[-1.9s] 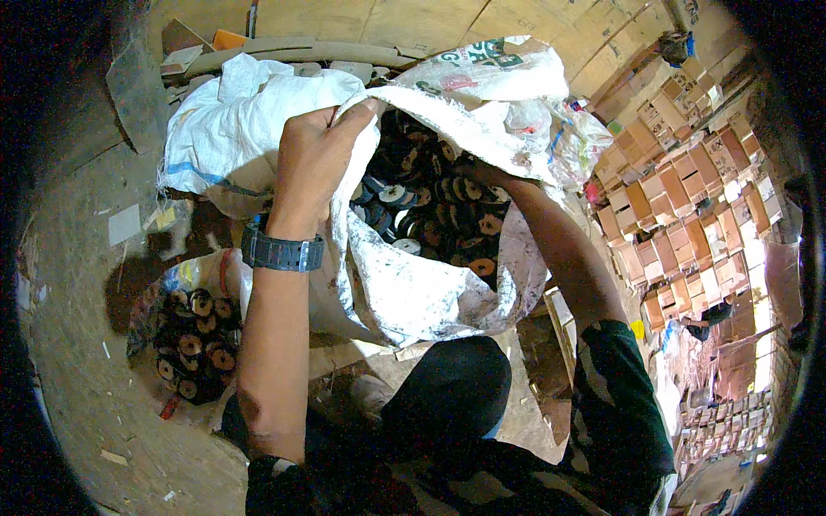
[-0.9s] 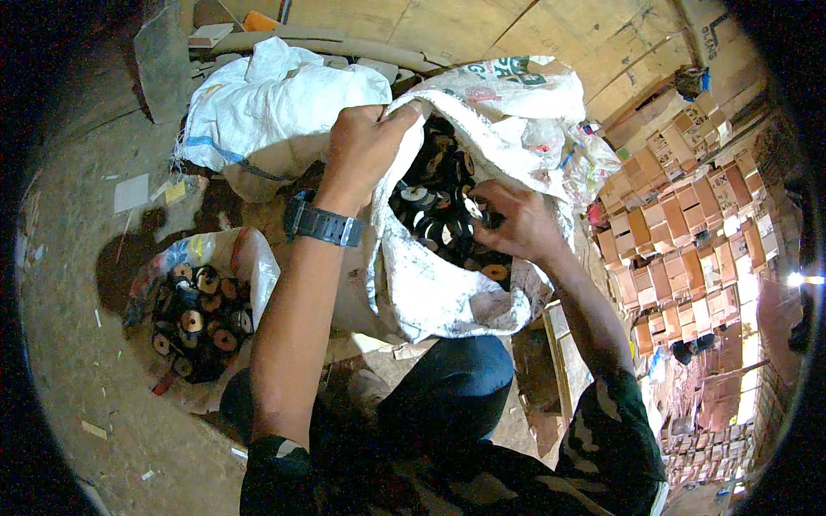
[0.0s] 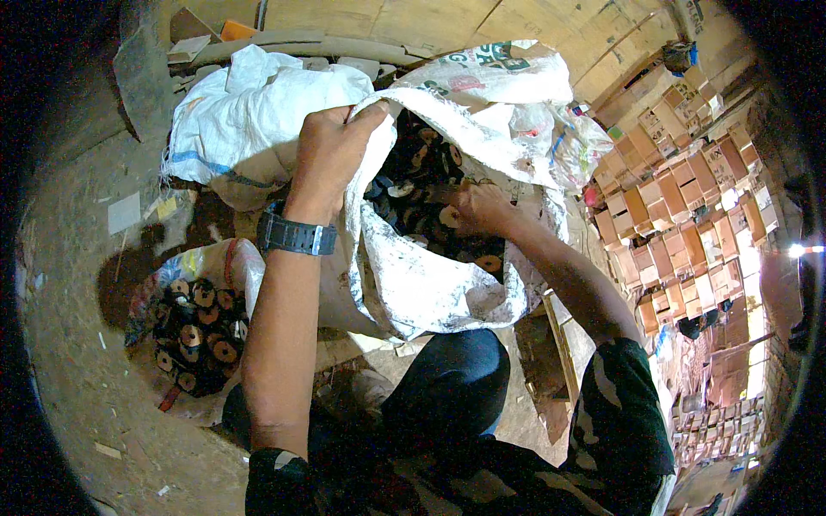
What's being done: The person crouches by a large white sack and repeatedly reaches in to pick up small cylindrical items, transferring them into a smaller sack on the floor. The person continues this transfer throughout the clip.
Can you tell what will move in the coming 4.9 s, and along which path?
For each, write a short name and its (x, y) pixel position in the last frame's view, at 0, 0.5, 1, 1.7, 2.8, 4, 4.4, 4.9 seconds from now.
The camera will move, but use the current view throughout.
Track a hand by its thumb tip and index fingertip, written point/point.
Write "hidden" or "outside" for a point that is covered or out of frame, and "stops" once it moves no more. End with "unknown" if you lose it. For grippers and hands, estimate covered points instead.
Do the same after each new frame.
handful of small black wheels: (450, 213) (465, 188) (294, 165) (183, 322) hidden hidden hidden hidden
handful of small black wheels: hidden hidden hidden hidden hidden (455, 205) (451, 209) (442, 188)
left hand: (382, 107)/(384, 125) (379, 110)/(380, 125) (377, 120)/(373, 139) (383, 107)/(372, 126) (382, 128)/(382, 133) (380, 130)/(380, 134) (378, 126)/(378, 128) (370, 132)/(373, 131)
right hand: (450, 224)/(446, 198) (455, 214)/(452, 176) (258, 241)/(255, 158) (476, 205)/(474, 190) (483, 177)/(486, 147) (451, 225)/(458, 190) (453, 231)/(448, 191) (440, 224)/(442, 169)

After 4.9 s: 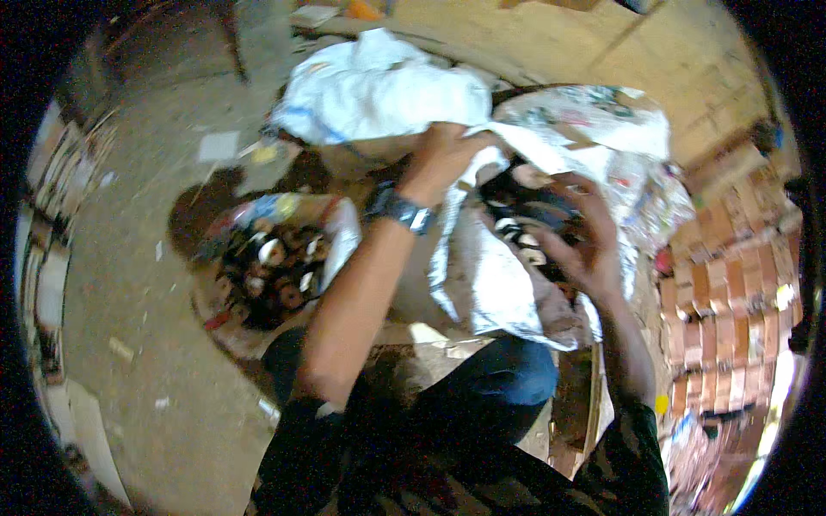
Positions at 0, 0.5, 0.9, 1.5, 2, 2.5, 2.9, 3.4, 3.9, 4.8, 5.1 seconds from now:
large white woven sack: (516, 239) (513, 249) (525, 244) (543, 229) (525, 239) (512, 226) (513, 243) (525, 241) (524, 244) (505, 228) (485, 247)
handful of small black wheels: (545, 206) (248, 261) hidden hidden hidden hidden hidden hidden hidden hidden hidden
handful of small black wheels: hidden hidden hidden (575, 280) (577, 282) (326, 234) (305, 255) hidden hidden hidden hidden
handful of small black wheels: hidden hidden hidden hidden hidden hidden hidden (539, 312) (536, 318) (280, 246) (276, 255)
left hand: (491, 139)/(492, 139) (509, 147)/(493, 148) (513, 136)/(489, 151) (565, 321)/(577, 263) (533, 339)/(538, 337) (543, 337)/(532, 331) (516, 330)/(500, 323) (520, 355)/(512, 353) (523, 358)/(511, 352) (530, 346)/(526, 337) (541, 347)/(521, 341)
right hand: (534, 237)/(549, 189) (501, 203)/(500, 174) (594, 245)/(596, 217) (577, 309)/(569, 273) (584, 298)/(595, 256) (344, 266)/(330, 193) (554, 270)/(557, 253) (543, 332)/(550, 286) (541, 333)/(544, 289) (326, 278)/(308, 191) (540, 260)/(540, 237)

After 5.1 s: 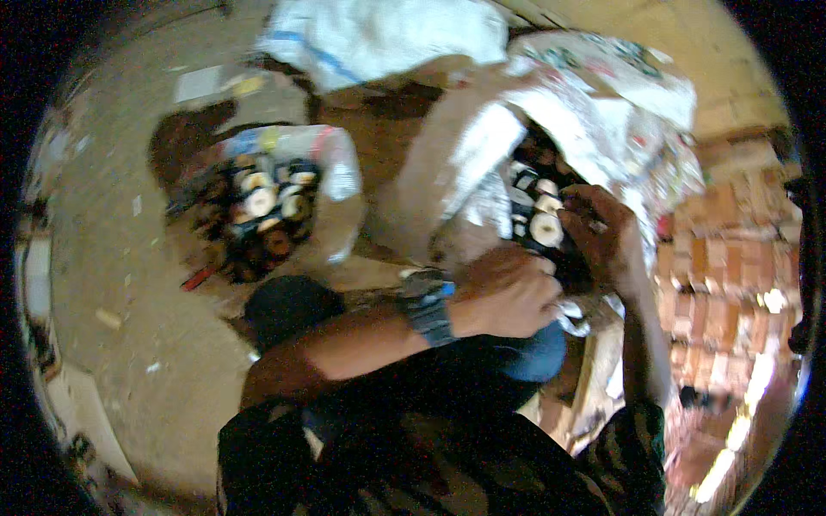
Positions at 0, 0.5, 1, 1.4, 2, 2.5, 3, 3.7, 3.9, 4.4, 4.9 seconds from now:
large white woven sack: (503, 193) (546, 202) (542, 194) (524, 174) (539, 194) (543, 193) (540, 191) (521, 182) (506, 170) (473, 174) (530, 188)
handful of small black wheels: hidden (575, 275) (583, 259) (279, 194) hidden hidden hidden hidden hidden hidden hidden
handful of small black wheels: hidden hidden hidden hidden hidden (546, 203) (548, 195) (548, 207) (511, 207) hidden hidden
left hand: (556, 311)/(534, 301) (546, 319)/(536, 311) (547, 316)/(534, 308) (549, 305)/(545, 291) (544, 310)/(533, 303) (543, 308)/(529, 302) (543, 309)/(530, 303) (546, 306)/(528, 299) (553, 306)/(538, 300) (558, 291)/(544, 283) (555, 298)/(543, 294)
right hand: (564, 216)/(566, 190) (579, 299)/(582, 243) (583, 281)/(602, 240) (309, 225)/(296, 152) (584, 240)/(585, 224) (542, 218)/(554, 200) (541, 209)/(540, 187) (545, 227)/(560, 185) (509, 234)/(533, 175) (402, 196)/(409, 128) (596, 222)/(599, 190)

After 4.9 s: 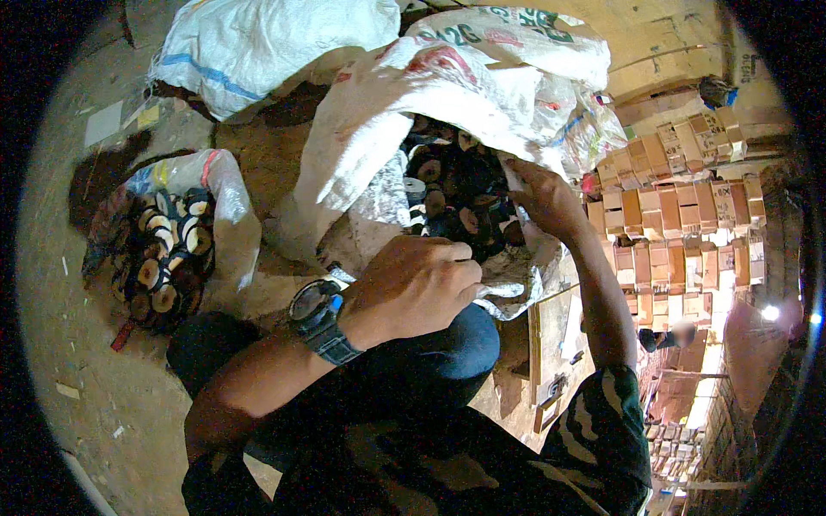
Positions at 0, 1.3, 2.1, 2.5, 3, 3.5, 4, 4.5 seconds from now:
large white woven sack: (426, 174) (426, 179) (393, 180) (391, 193) (432, 181) stops
handful of small black wheels: hidden (480, 188) (259, 190) hidden hidden hidden hidden hidden
left hand: (476, 288)/(462, 286) (469, 287)/(453, 283) (463, 280)/(454, 265) (468, 284)/(449, 284) stops
right hand: (513, 196)/(511, 162) (479, 198)/(472, 181) (291, 228)/(246, 228) (445, 190)/(439, 163) (497, 247)/(478, 213) (493, 228)/(492, 198) (476, 250)/(474, 205) (493, 244)/(492, 209)

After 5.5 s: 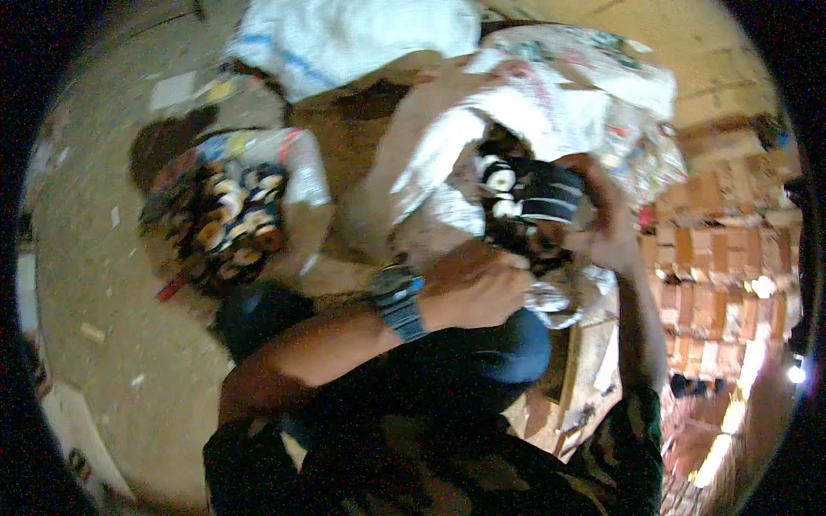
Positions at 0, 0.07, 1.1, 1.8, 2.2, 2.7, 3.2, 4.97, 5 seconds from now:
large white woven sack: (478, 187) (466, 194) (506, 182) (509, 185) (514, 187) (511, 182) (514, 181) (496, 187) (496, 184)
handful of small black wheels: (551, 196) (520, 188) hidden hidden hidden hidden hidden hidden hidden
handful of small black wheels: hidden hidden hidden (492, 160) (479, 160) (512, 171) (553, 207) (242, 229) (236, 240)
left hand: (518, 296)/(503, 294) (523, 298)/(507, 292) (514, 297)/(499, 291) (511, 296)/(497, 290) (442, 269)/(448, 222) (431, 255)/(428, 222) (450, 267)/(465, 259) (478, 276)/(483, 266) (479, 272)/(484, 260)
right hand: (548, 231)/(554, 174) (515, 228)/(514, 161) (529, 205)/(531, 195) (481, 160)/(480, 139) (462, 170)/(459, 137) (495, 173)/(496, 141) (539, 216)/(543, 184) (292, 185)/(318, 132) (297, 182)/(323, 125)

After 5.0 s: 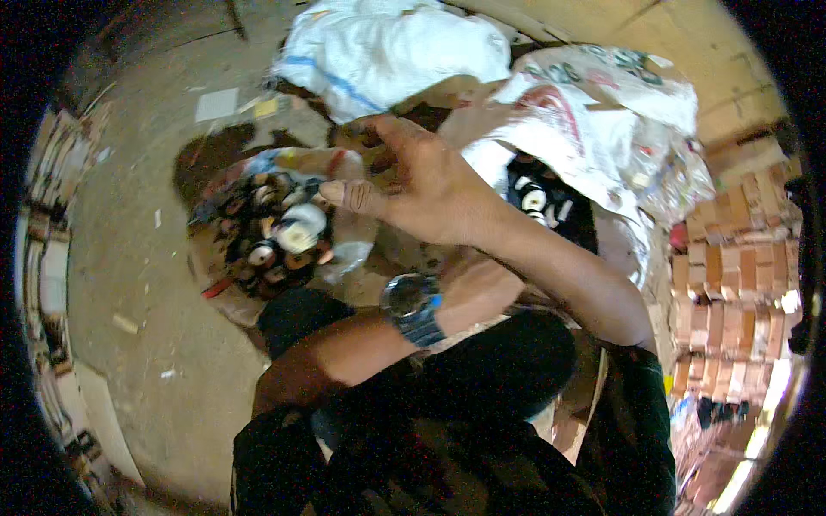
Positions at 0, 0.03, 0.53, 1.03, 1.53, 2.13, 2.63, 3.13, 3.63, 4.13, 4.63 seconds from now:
large white woven sack: (529, 200) (530, 197) (538, 191) (542, 197) (541, 195) (535, 191) (530, 190) (530, 192) (549, 198) stops
handful of small black wheels: hidden hidden (512, 184) (524, 185) (519, 230) (585, 199) (269, 215) hidden hidden hidden hidden
handful of small black wheels: hidden hidden hidden hidden hidden hidden hidden hidden (491, 234) (496, 237) (552, 221)
left hand: (512, 283)/(518, 274) (513, 278)/(518, 268) (481, 261)/(480, 255) (478, 277)/(479, 266) (479, 276)/(481, 268) (486, 272)/(485, 275) (507, 274)/(506, 271) (484, 268)/(481, 266) (476, 268)/(474, 266) stops
right hand: (348, 191)/(369, 146) (353, 188)/(375, 139) (507, 201)/(517, 181) (519, 208)/(515, 181) (525, 252)/(502, 213) (578, 222)/(560, 187) (326, 217)/(314, 147) (534, 218)/(532, 208) (492, 255)/(472, 215) (505, 254)/(494, 211) (546, 254)/(556, 204)

